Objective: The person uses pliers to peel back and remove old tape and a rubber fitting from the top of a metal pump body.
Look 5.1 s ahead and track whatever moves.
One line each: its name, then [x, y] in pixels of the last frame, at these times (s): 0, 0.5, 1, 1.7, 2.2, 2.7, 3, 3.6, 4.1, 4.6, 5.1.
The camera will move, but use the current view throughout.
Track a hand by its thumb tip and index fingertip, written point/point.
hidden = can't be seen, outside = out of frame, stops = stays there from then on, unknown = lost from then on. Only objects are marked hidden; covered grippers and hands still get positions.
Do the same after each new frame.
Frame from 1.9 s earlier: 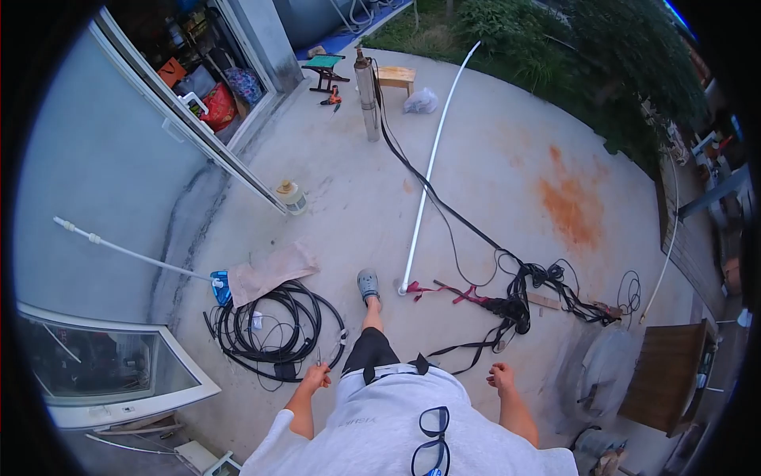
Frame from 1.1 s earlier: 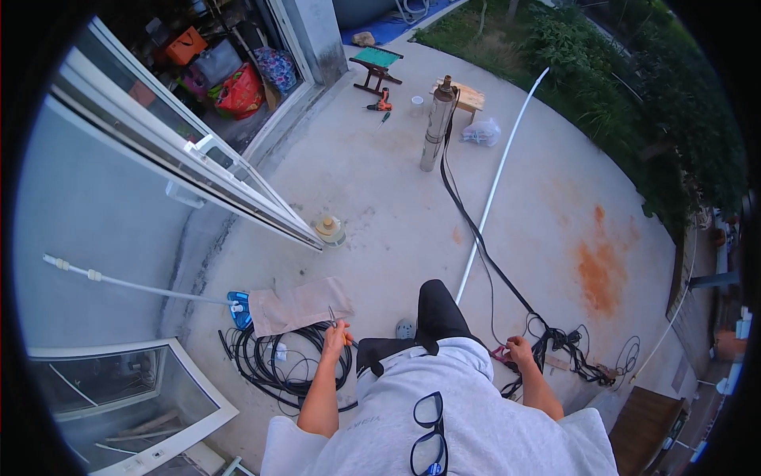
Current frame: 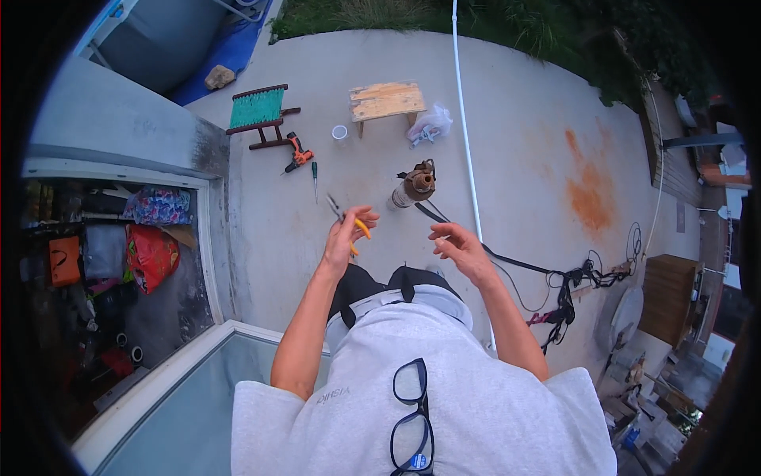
yellow-handled needle-nose pliers: [346, 220] [400, 167] [447, 195] [376, 220] [350, 230] [357, 160] [384, 149] [361, 165] [368, 197] [370, 187] [381, 174]
left hand: [345, 214]/[365, 211] [413, 164]/[417, 157] [403, 165]/[410, 159] [395, 148]/[403, 155] [435, 167]/[437, 175] [432, 196]/[433, 202] [430, 206]/[433, 216] [444, 190]/[447, 205] [423, 197]/[429, 207] [420, 184]/[434, 182] [393, 168]/[389, 167]
right hand: [438, 242]/[432, 230] [383, 197]/[402, 166] [435, 196]/[437, 193] [365, 213]/[378, 208] [342, 215]/[354, 220] [356, 154]/[360, 159] [381, 144]/[388, 148] [360, 162]/[373, 167] [358, 192]/[367, 202] [372, 174]/[382, 191] [392, 168]/[396, 173]

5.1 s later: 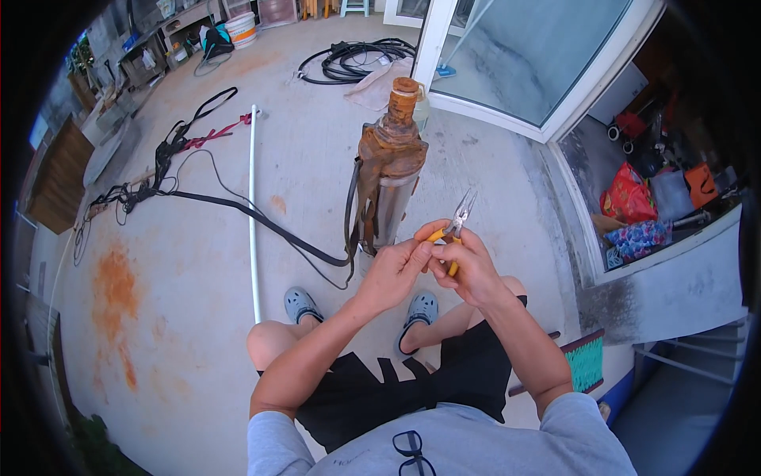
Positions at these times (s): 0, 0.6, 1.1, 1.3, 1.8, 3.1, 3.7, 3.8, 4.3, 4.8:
yellow-handled needle-nose pliers: [454, 230] [460, 238] [489, 251] [470, 252] [469, 246] [415, 288] [419, 301] [418, 299] [463, 257] [473, 234]
left hand: [432, 244]/[428, 265] [439, 261]/[435, 295] [446, 251]/[452, 239] [476, 278]/[476, 254] [481, 273]/[479, 254] [418, 298]/[431, 317] [442, 308]/[411, 333] [439, 302]/[411, 326] [451, 272]/[455, 262] [402, 211]/[383, 187]
right hand: [433, 244]/[421, 239] [444, 250]/[425, 255] [467, 250]/[459, 260] [449, 261]/[448, 273] [456, 257]/[451, 257] [433, 287]/[441, 313] [435, 300]/[434, 329] [433, 296]/[435, 327] [464, 264]/[450, 272] [472, 257]/[448, 239]

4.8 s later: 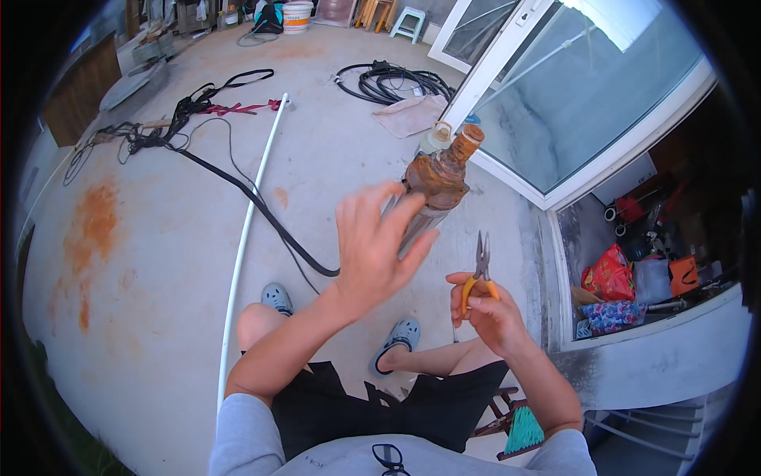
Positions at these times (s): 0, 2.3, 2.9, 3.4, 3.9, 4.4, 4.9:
yellow-handled needle-nose pliers: [480, 276] [463, 153] [472, 159] [461, 164] [498, 190] [472, 206] [493, 247]
rusty metal submersible pump: [430, 200] [381, 233] [382, 237] [383, 236] [402, 220] [411, 204] [418, 203]
left hand: [429, 238]/[424, 212] [440, 219]/[438, 213] [441, 219]/[439, 213] [443, 218]/[441, 214] [445, 211]/[425, 177] [437, 229]/[424, 170] [430, 227]/[420, 197]
right hand: [476, 296]/[456, 275] [485, 150]/[475, 132] [498, 148]/[485, 130] [491, 152]/[475, 136] [512, 188]/[514, 180] [463, 206]/[471, 203] [478, 245]/[484, 238]

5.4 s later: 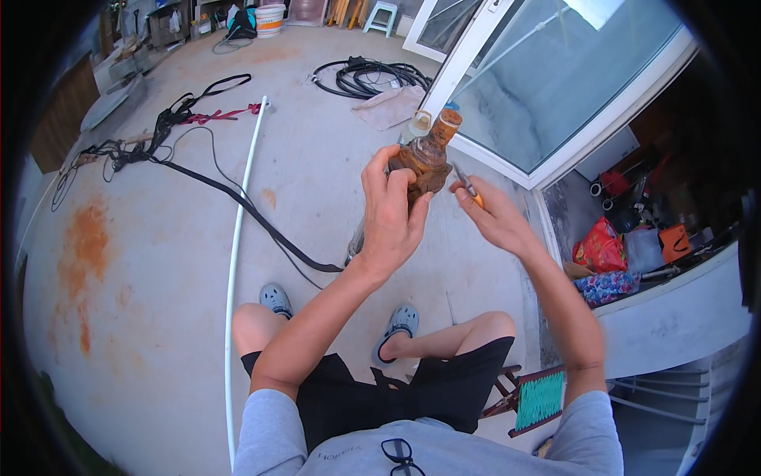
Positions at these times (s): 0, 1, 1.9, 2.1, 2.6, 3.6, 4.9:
yellow-handled needle-nose pliers: [471, 190] [428, 151] [466, 176] [463, 171] [470, 165] [489, 236] [451, 294]
rusty metal submersible pump: [407, 184] [380, 185] [386, 195] [387, 195] [382, 200] [377, 182] [377, 182]
left hand: [425, 196]/[412, 178] [407, 179]/[385, 122] [409, 169]/[387, 126] [409, 169]/[391, 127] [415, 172]/[393, 126] [471, 251]/[464, 227] [435, 300]/[436, 319]
right hand: [457, 197]/[456, 190] [415, 155]/[410, 165] [491, 197]/[487, 185] [495, 191]/[488, 178] [503, 175]/[486, 164] [477, 259]/[468, 230] [445, 297]/[437, 314]

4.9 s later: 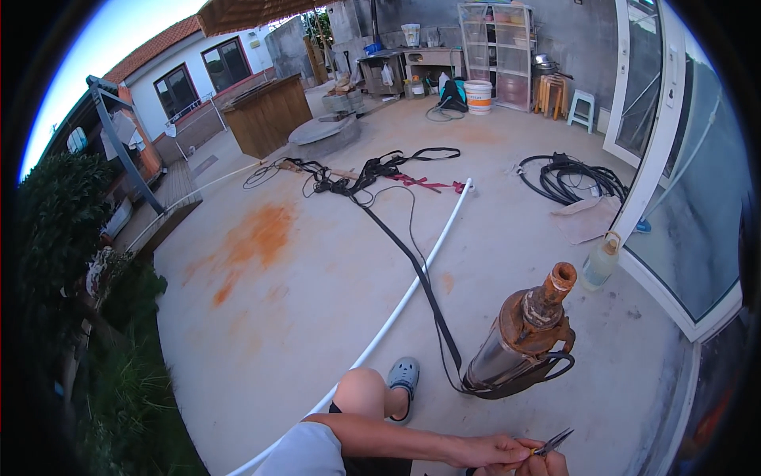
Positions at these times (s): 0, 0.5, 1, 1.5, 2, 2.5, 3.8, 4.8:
yellow-handled needle-nose pliers: [545, 449] [544, 423] [543, 425] [553, 427] [550, 427] [537, 415] outside [507, 426]
left hand: [526, 448]/[515, 464] [528, 412]/[540, 427] [530, 425]/[526, 427] [533, 450]/[551, 419] [530, 458]/[548, 417] [536, 435]/[538, 424] [480, 475]/outside [498, 426]/[496, 431]
right hand: [537, 449]/[520, 460] [530, 432]/[519, 415] [539, 427]/[522, 424] [546, 433]/[534, 433] [532, 425]/[527, 432] [526, 431]/[542, 416] outside [505, 435]/[492, 431]

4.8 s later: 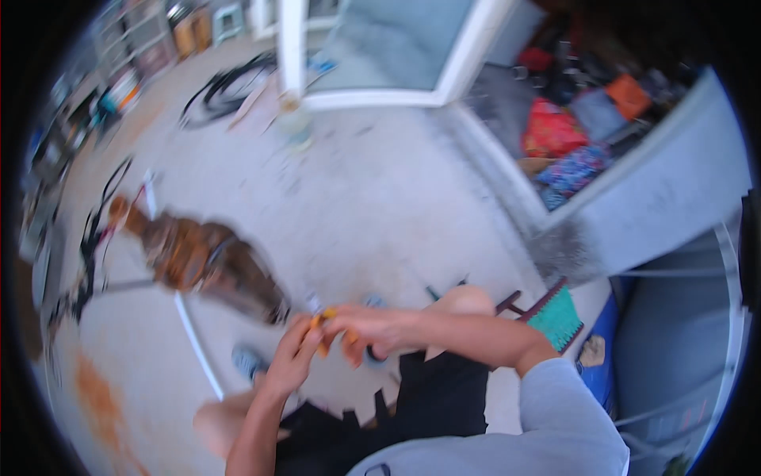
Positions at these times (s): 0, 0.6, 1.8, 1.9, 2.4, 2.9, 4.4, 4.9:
yellow-handled needle-nose pliers: [323, 321] [337, 310] [343, 279] [333, 285] [351, 329] hidden [352, 302] [370, 288]
left hand: [317, 330]/[326, 332] [331, 326]/[318, 277] [338, 299]/[350, 305] [332, 301]/[343, 307] [342, 351]/[356, 348] [360, 388]/[379, 394] [349, 311]/[347, 311] [366, 302]/[365, 301]
right hand: [327, 331]/[320, 337] [336, 336]/[328, 334] [329, 286]/[326, 283] [332, 294]/[335, 293] [353, 361]/[362, 360] [385, 394]/[379, 395] [357, 315]/[334, 316] [375, 301]/[357, 303]

